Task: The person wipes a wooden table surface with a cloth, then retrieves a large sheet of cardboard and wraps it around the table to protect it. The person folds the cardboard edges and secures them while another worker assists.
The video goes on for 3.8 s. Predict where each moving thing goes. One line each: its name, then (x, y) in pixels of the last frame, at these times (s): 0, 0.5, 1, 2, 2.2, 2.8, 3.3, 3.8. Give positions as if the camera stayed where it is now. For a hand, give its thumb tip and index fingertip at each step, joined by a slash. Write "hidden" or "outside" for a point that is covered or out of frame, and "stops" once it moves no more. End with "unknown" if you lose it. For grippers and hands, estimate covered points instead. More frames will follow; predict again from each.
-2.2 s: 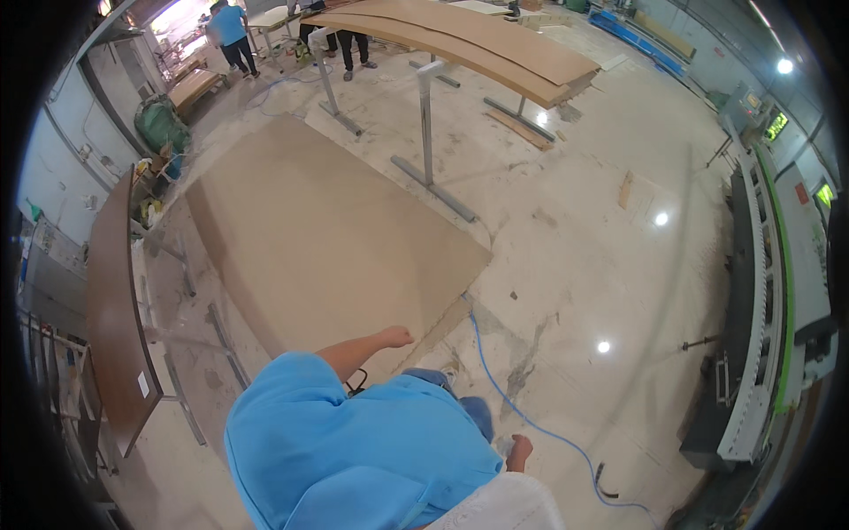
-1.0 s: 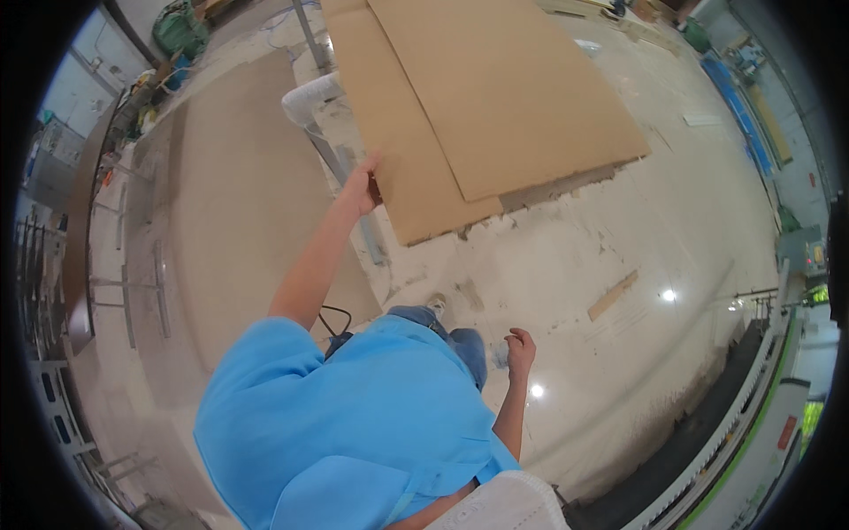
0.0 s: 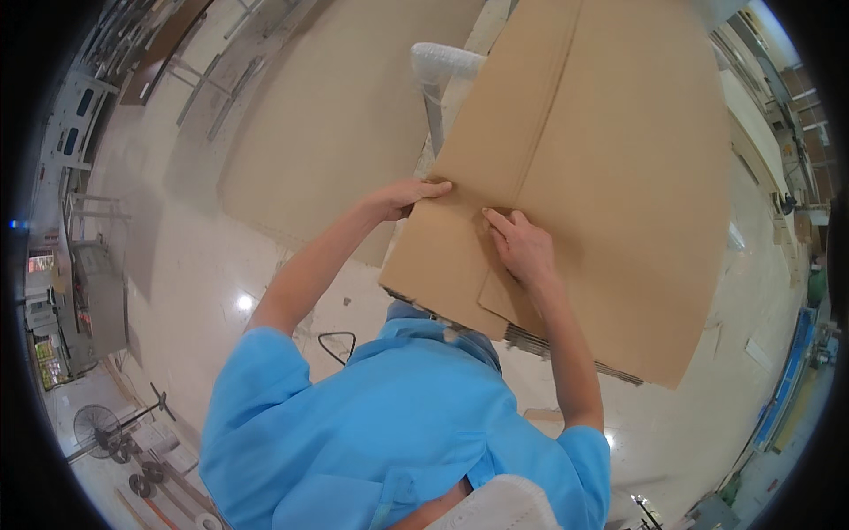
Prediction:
large brown cardboard-wrapped panel: (584, 159) (556, 154) (544, 158) (686, 241) (668, 231) (720, 281) (733, 290) (732, 307)
white cloth: hidden hidden hidden (612, 383) (609, 372) (601, 367) (612, 363) (620, 365)
left hand: (452, 185)/(454, 195) (440, 225)/(445, 232) (437, 245)/(447, 245) (360, 186)/(365, 197) (359, 218)/(354, 205) (664, 340)/(657, 309) (663, 343)/(656, 310) (653, 360)/(647, 330)
right hand: (496, 232)/(491, 214) (481, 246)/(471, 218) (480, 239)/(471, 211) (645, 387)/(630, 373) (645, 358)/(637, 346) (629, 349)/(622, 338) (647, 357)/(641, 346) (652, 357)/(646, 348)

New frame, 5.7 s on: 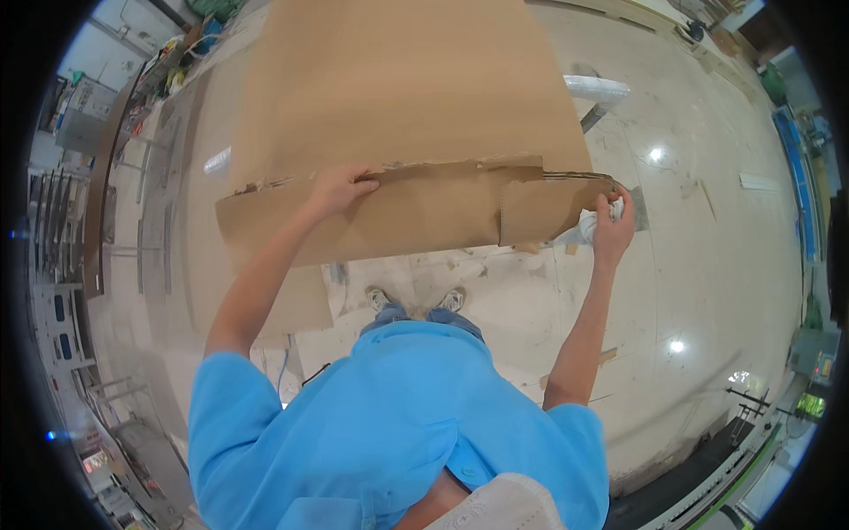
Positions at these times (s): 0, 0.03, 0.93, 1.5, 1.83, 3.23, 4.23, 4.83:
large brown cardboard-wrapped panel: (405, 93) (407, 91) (386, 84) (398, 94) (374, 94) (391, 92) (373, 52) (402, 73)
white cloth: (588, 225) (589, 224) (617, 234) (593, 215) (606, 223) (588, 195) (575, 194) (566, 186)
left hand: (375, 184)/(373, 178) (375, 185)/(372, 180) (378, 176)/(370, 173) (375, 166)/(370, 166) (379, 162)/(376, 157) (428, 158)/(418, 153) (441, 157)/(436, 159) (441, 156)/(430, 162)
right hand: (605, 197)/(622, 191) (612, 202)/(629, 196) (635, 196)/(622, 189) (588, 177)/(590, 177) (608, 182)/(605, 176) (599, 152)/(605, 168) (485, 164)/(494, 142) (472, 165)/(480, 147)

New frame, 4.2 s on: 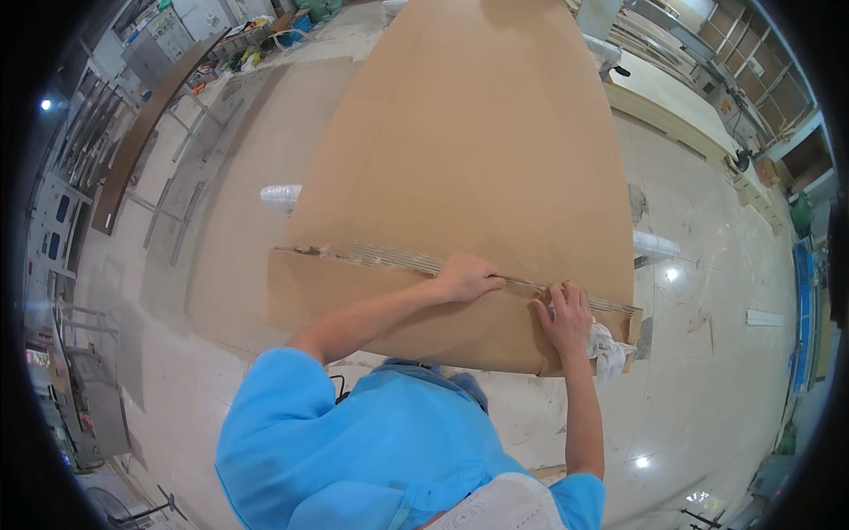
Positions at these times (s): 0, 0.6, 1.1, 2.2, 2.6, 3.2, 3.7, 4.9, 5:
large brown cardboard-wrapped panel: (471, 152) (493, 188) (467, 188) (452, 193) (438, 194) (443, 203) (448, 177) (444, 209) (452, 213)
white cloth: (606, 352) (601, 347) (600, 342) (580, 329) (583, 333) (585, 330) (538, 324) stops
left hand: (502, 284)/(493, 280) (503, 286)/(490, 286) (508, 293)/(497, 303) (481, 326)/(464, 320) (382, 306)/(382, 256) (366, 312)/(344, 307) (372, 310)/(351, 305) (305, 342)/(315, 308) (310, 334)/(325, 297)
right hand: (538, 302)/(553, 285) (528, 302)/(540, 288) (510, 327)/(526, 292) (476, 317)/(500, 303) (473, 322)/(507, 318) (480, 323)/(503, 319) (404, 328)/(431, 310) (397, 318)/(426, 323) (400, 320)/(426, 323)

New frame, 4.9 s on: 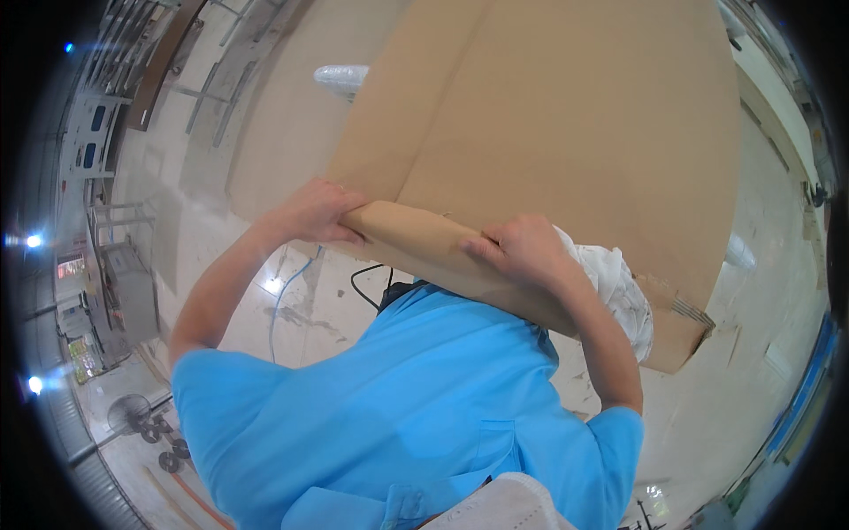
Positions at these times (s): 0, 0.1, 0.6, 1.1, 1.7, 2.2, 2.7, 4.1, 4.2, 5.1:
large brown cardboard-wrapped panel: (544, 126) (553, 133) (595, 157) (591, 158) (596, 150) (602, 152) (595, 147) (576, 150) (572, 148) (573, 125)
white cloth: (614, 291) (612, 291) (646, 332) (626, 319) (626, 317) (630, 331) (676, 337) hidden hidden hidden
left hand: (350, 249)/(367, 211) (357, 243)/(380, 202) (387, 262)/(406, 201) (474, 301)/(502, 236) (481, 300)/(482, 258) (486, 295)/(490, 254) (555, 303)/(555, 265) (573, 279)/(552, 269) (580, 280)/(558, 267) (474, 214)/(446, 200)
right hand: (465, 246)/(494, 254) (467, 247)/(494, 253) (680, 342)/(707, 331) (598, 324)/(644, 285) (597, 328)/(634, 291) (607, 322)/(630, 305) (711, 331)/(710, 327) (673, 300)/(672, 316) (676, 298)/(674, 313) (684, 287)/(680, 302)

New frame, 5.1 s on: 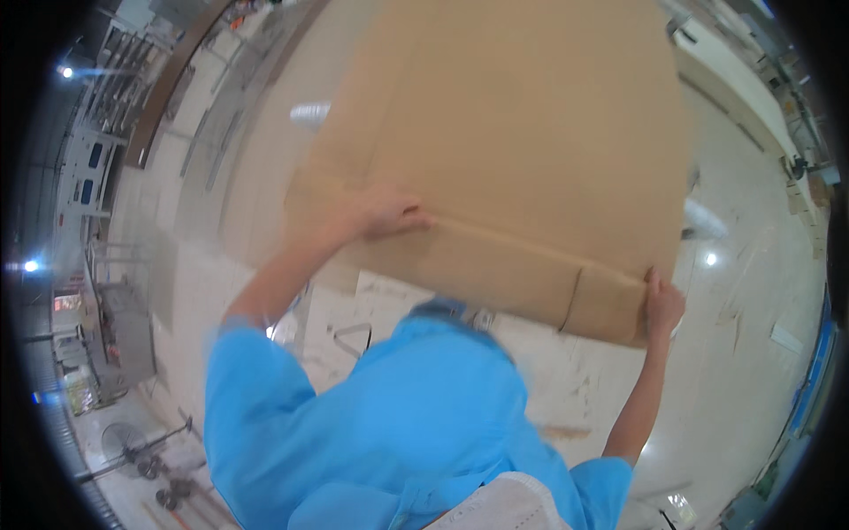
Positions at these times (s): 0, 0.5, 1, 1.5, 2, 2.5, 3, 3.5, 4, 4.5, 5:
large brown cardboard-wrapped panel: (511, 132) (524, 91) (522, 81) (517, 80) (521, 101) (512, 133) (525, 81) (523, 77) (503, 85) (513, 76) (510, 72)
white cloth: hidden (672, 322) (671, 317) (671, 320) (676, 320) (674, 323) (650, 306) (650, 297) (661, 270) (672, 319) (673, 320)
left hand: (428, 224)/(404, 216) (377, 207)/(373, 186) (356, 198)/(339, 204) (334, 194)/(325, 191) (332, 188)/(314, 198) (316, 157)/(293, 145) (331, 149)/(315, 165) (294, 162)/(270, 160) (324, 162)/(327, 177) (320, 170)/(314, 167) (336, 181)/(329, 187)
right hand: (654, 270)/(655, 289) (653, 267)/(651, 283) (653, 260)/(652, 278) (655, 261)/(654, 277) (657, 265)/(656, 282) (668, 266)/(671, 272) (665, 256)/(660, 272) (661, 248)/(659, 266) (672, 254)/(670, 267) (658, 267)/(663, 272) (653, 270)/(656, 278)

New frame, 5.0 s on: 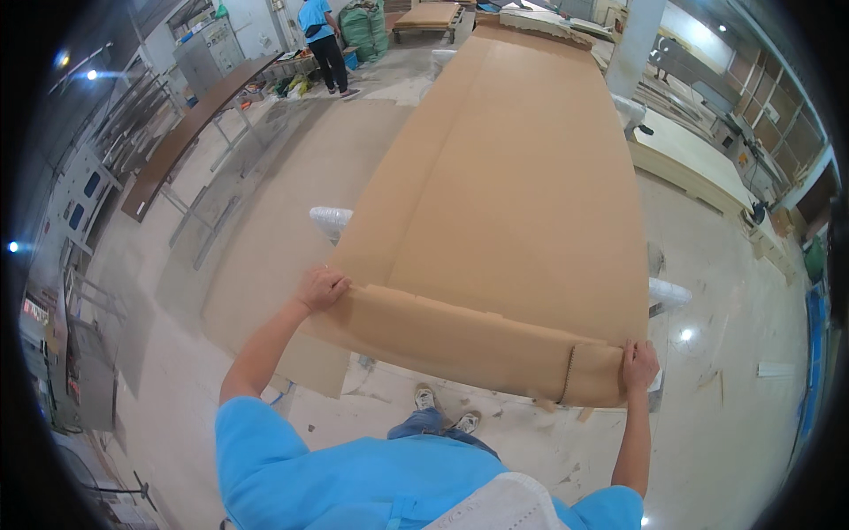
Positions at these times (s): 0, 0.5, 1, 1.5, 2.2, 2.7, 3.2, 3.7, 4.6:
large brown cardboard-wrapped panel: (504, 192) (498, 198) (498, 232) (526, 207) (516, 240) (514, 221) (513, 219) (511, 215) (548, 236)
white cloth: (655, 380) (658, 384) (661, 383) (649, 378) (647, 380) (627, 361) (571, 374) (545, 444) (547, 389)
left hand: (347, 281)/(338, 286) (350, 278)/(346, 272) (387, 294)/(381, 266) (524, 342)/(513, 321) (553, 337)/(551, 313) (572, 348)/(561, 325) (574, 345)/(562, 326) (574, 344)/(562, 326) (573, 329)/(553, 327)
right hand: (630, 344)/(634, 350) (640, 348)/(643, 355) (640, 344)/(643, 348) (627, 337)/(629, 342) (626, 336)/(628, 340) (644, 324)/(639, 330) (560, 375)/(579, 362) (553, 427)/(556, 423) (545, 387)/(554, 384)

